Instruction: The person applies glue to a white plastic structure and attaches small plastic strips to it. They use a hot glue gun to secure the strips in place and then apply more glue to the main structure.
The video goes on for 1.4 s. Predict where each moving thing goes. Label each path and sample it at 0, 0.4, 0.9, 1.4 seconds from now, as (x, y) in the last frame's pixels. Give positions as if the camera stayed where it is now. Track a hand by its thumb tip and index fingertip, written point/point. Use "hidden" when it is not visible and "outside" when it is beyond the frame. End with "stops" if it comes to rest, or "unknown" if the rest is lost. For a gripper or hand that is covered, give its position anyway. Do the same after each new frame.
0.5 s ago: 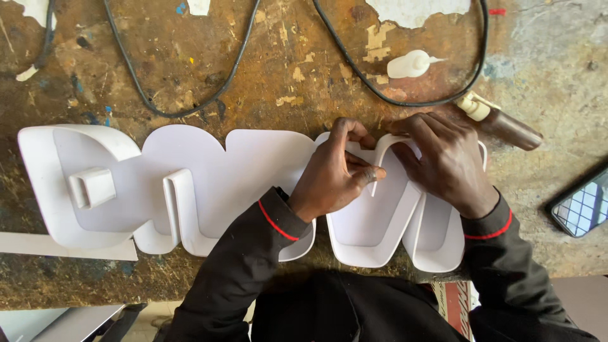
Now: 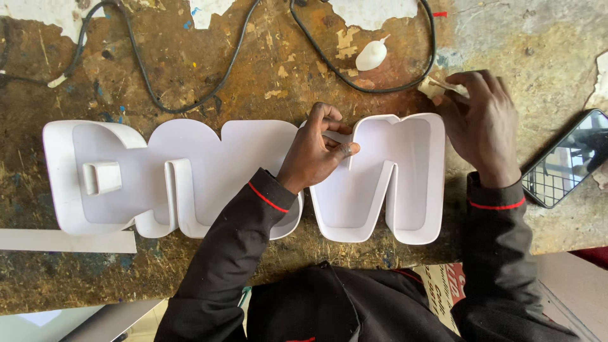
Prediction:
brown bottle with cream spray nozzle: (452, 97) (478, 77) (461, 102) (456, 94)
right hand: (442, 101)/(450, 83) (467, 90)/(473, 67) (451, 113)/(468, 83) (443, 111)/(445, 90)

